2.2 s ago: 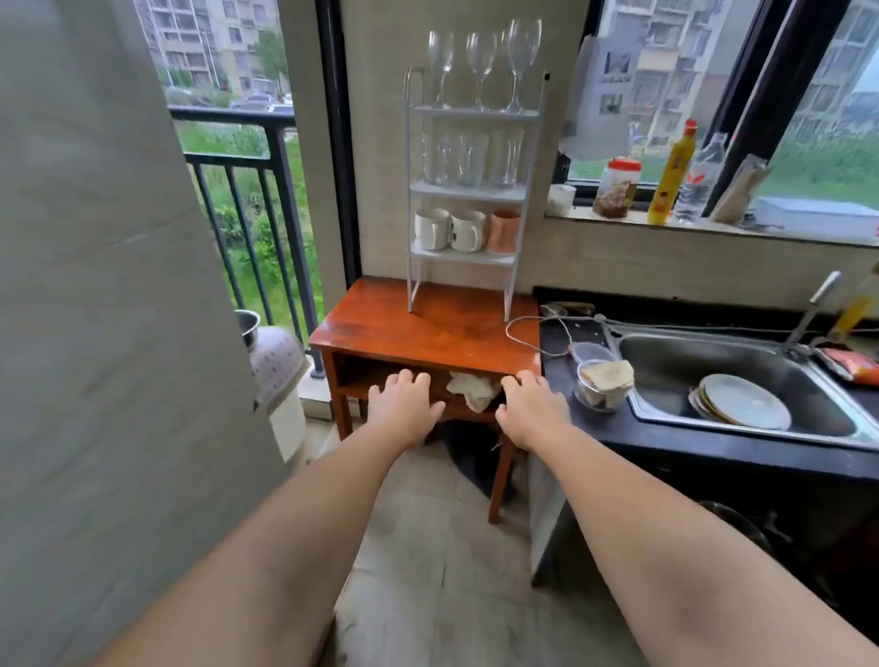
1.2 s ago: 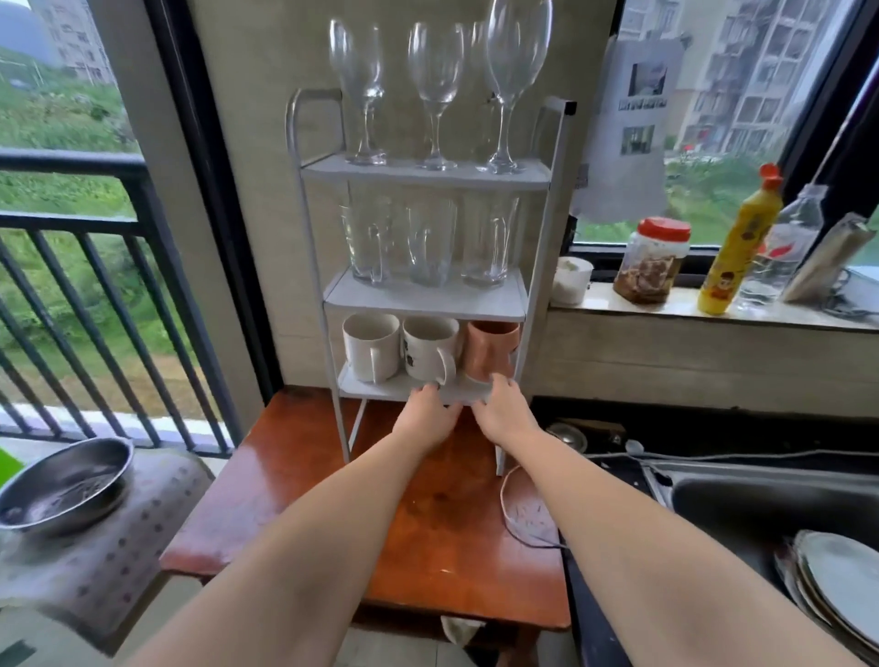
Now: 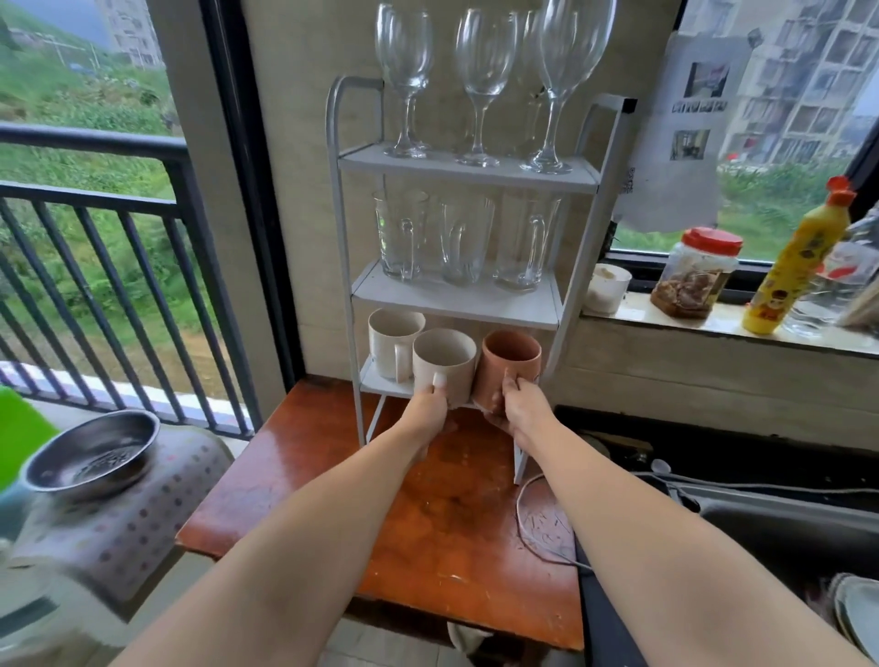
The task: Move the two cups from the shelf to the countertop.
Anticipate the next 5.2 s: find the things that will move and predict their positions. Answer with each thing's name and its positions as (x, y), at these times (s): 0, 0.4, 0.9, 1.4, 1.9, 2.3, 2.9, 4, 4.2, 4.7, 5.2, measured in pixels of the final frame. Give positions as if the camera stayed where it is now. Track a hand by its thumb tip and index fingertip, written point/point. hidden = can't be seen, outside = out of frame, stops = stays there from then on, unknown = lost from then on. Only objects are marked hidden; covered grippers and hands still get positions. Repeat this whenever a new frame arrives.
pink ceramic mug: (507, 367) (508, 408) (642, 657) outside hidden hidden hidden hidden hidden hidden hidden
white ceramic mug: (444, 364) (434, 400) (512, 603) outside hidden hidden hidden hidden hidden hidden hidden
left hand: (438, 378)/(443, 389) (426, 414)/(444, 441) (495, 626)/(519, 647) outside unknown
right hand: (506, 374)/(497, 380) (513, 410)/(499, 434) (649, 657)/outside unknown

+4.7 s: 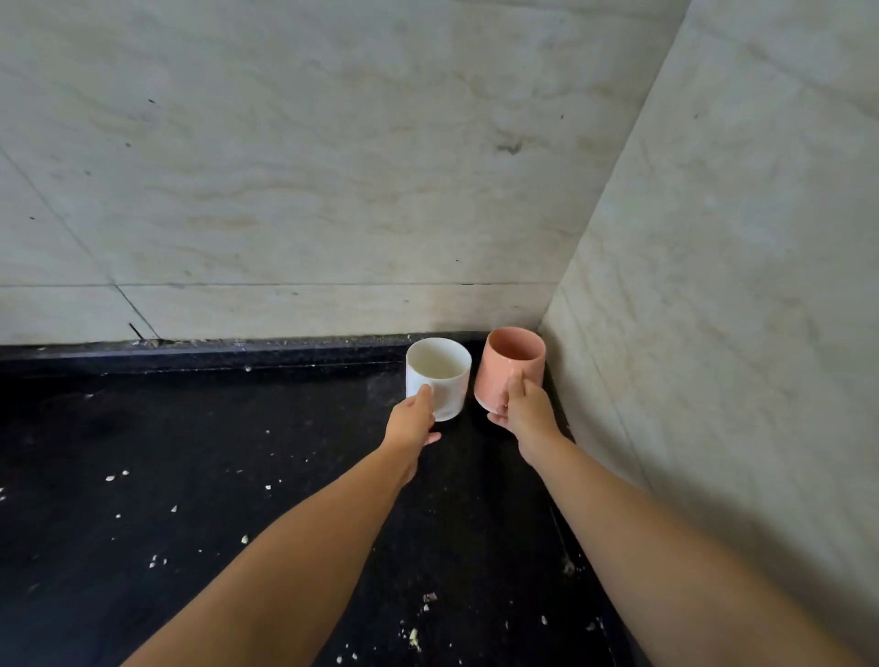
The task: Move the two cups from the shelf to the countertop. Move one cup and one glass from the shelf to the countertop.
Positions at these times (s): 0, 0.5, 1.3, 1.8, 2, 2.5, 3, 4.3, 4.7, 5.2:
left hand: (426, 389)/(431, 403) (429, 383)/(431, 400) (366, 381)/(364, 382) (179, 540)/(191, 496) (25, 629)/(39, 575) unknown
right hand: (518, 372)/(501, 389) (507, 383)/(491, 391) (491, 408)/(491, 385) (320, 542)/(304, 471) (210, 578)/(178, 509) outside unknown

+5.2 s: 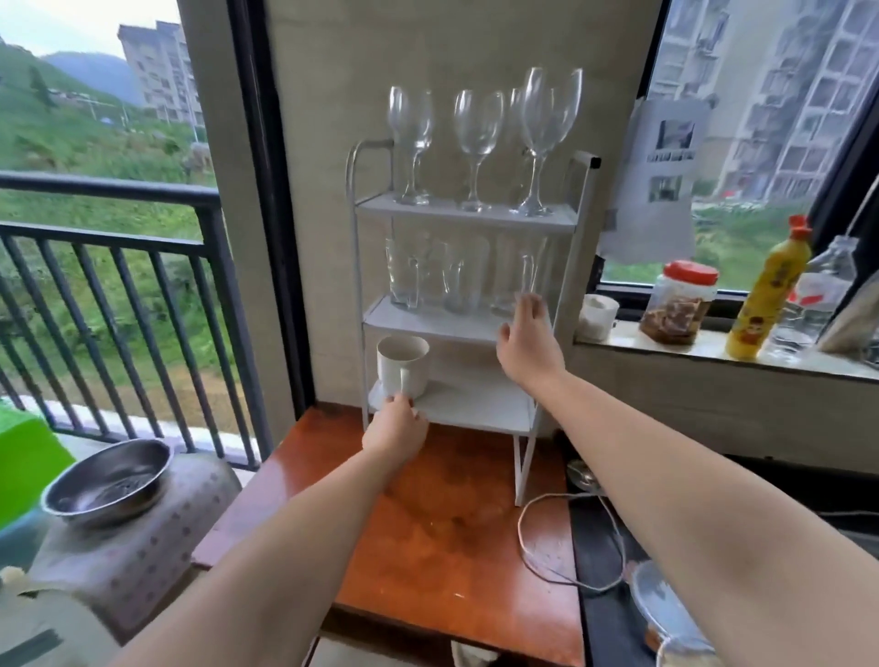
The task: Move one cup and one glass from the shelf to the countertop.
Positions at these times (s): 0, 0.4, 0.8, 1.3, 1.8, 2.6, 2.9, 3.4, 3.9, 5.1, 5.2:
white ceramic mug: (402, 366) (403, 363) (401, 370) (413, 469) outside hidden hidden hidden hidden hidden hidden
tall clear glass mug: (518, 275) (519, 271) (510, 283) (522, 401) outside hidden hidden hidden hidden hidden hidden
left hand: (418, 410)/(411, 404) (411, 379)/(415, 385) (391, 381)/(399, 389) (396, 480)/(402, 487) outside unknown
right hand: (504, 326)/(517, 294) (521, 280)/(516, 284) (521, 287)/(513, 296) (542, 410)/(531, 421) outside unknown

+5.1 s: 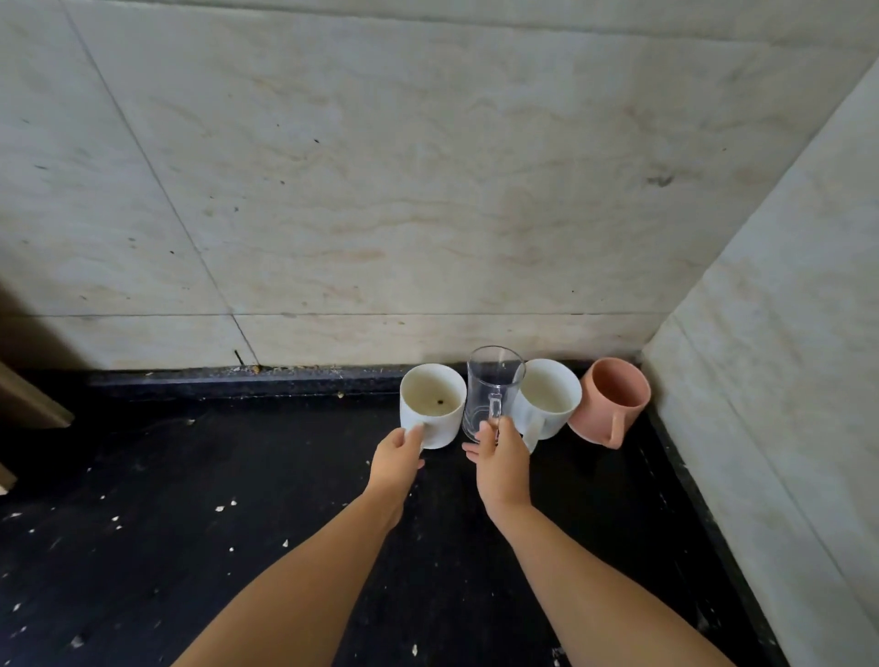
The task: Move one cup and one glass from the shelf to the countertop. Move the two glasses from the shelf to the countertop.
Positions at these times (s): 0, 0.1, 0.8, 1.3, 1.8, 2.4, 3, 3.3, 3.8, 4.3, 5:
left hand: (418, 428)/(418, 449) (421, 426)/(420, 447) (401, 432)/(386, 427) (389, 466)/(372, 455) outside unknown
right hand: (485, 423)/(477, 429) (484, 422)/(477, 426) (504, 439)/(519, 426) (458, 447)/(458, 422) outside/(159, 659) unknown

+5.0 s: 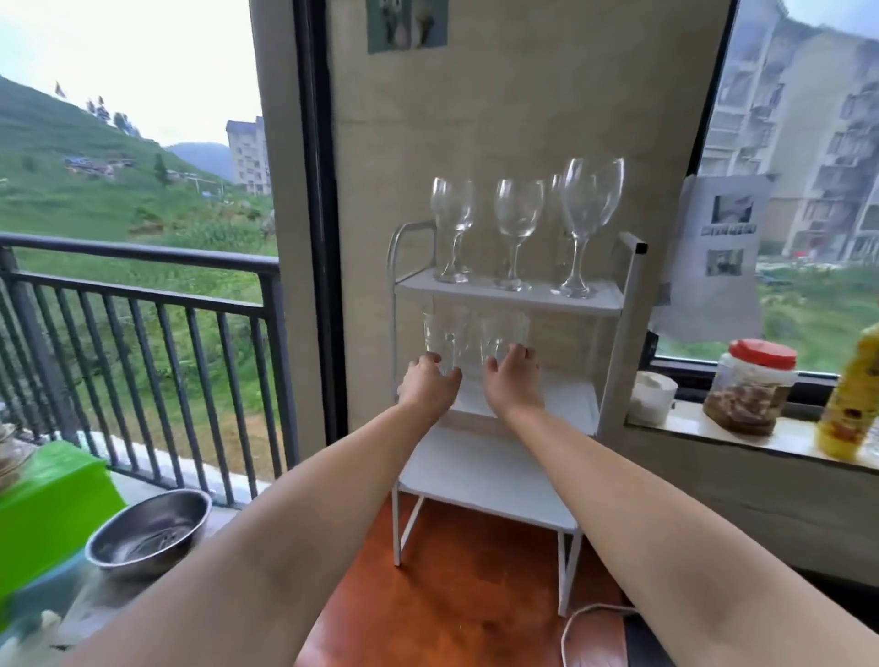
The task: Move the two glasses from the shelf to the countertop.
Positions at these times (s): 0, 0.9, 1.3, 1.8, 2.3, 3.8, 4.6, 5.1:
ribbed clear glass mug: (503, 341) (501, 358) (518, 438) outside hidden hidden hidden hidden
faceted clear glass mug: (444, 338) (440, 351) (410, 424) outside hidden hidden hidden hidden
left hand: (456, 369)/(436, 359) (439, 350)/(447, 361) (408, 425)/(434, 442) outside unknown
right hand: (492, 357)/(509, 353) (512, 346)/(501, 367) (535, 428)/(508, 454) outside unknown

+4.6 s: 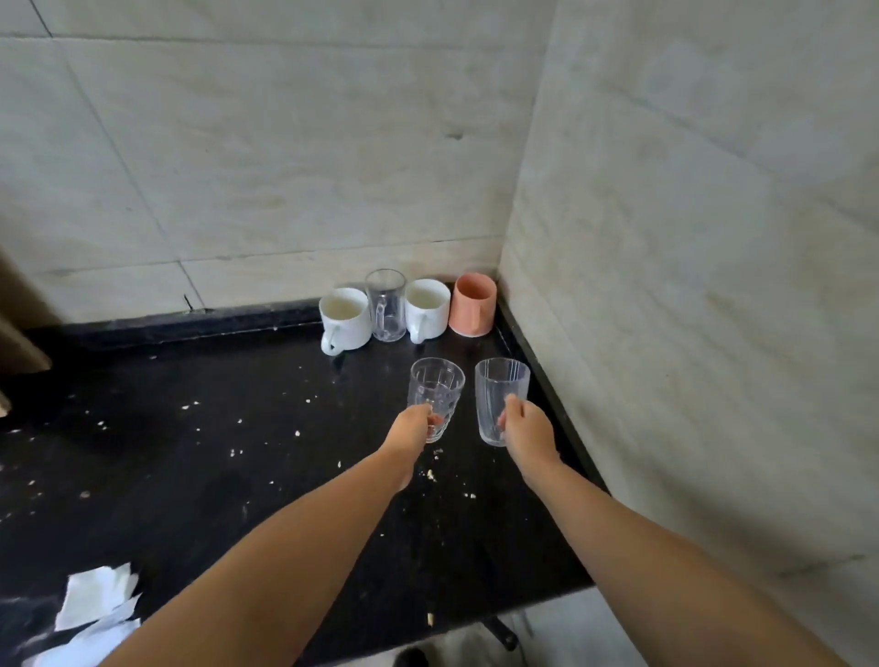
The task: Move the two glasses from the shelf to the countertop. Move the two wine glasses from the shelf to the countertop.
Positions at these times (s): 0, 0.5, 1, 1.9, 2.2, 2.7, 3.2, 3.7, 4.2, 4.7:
ribbed clear glass mug: (501, 399) (496, 332) (499, 328) (502, 334) (502, 334) hidden hidden hidden hidden hidden
faceted clear glass mug: (434, 396) (449, 337) (452, 328) (455, 333) (455, 333) hidden hidden hidden hidden hidden
left hand: (431, 417)/(444, 421) (450, 361)/(462, 363) (450, 355)/(462, 356) (342, 359)/(333, 338) (207, 495)/(187, 473) outside unknown
right hand: (512, 394)/(500, 421) (507, 335)/(496, 353) (503, 344)/(490, 357) (388, 362)/(373, 333) (289, 454)/(272, 427) outside unknown

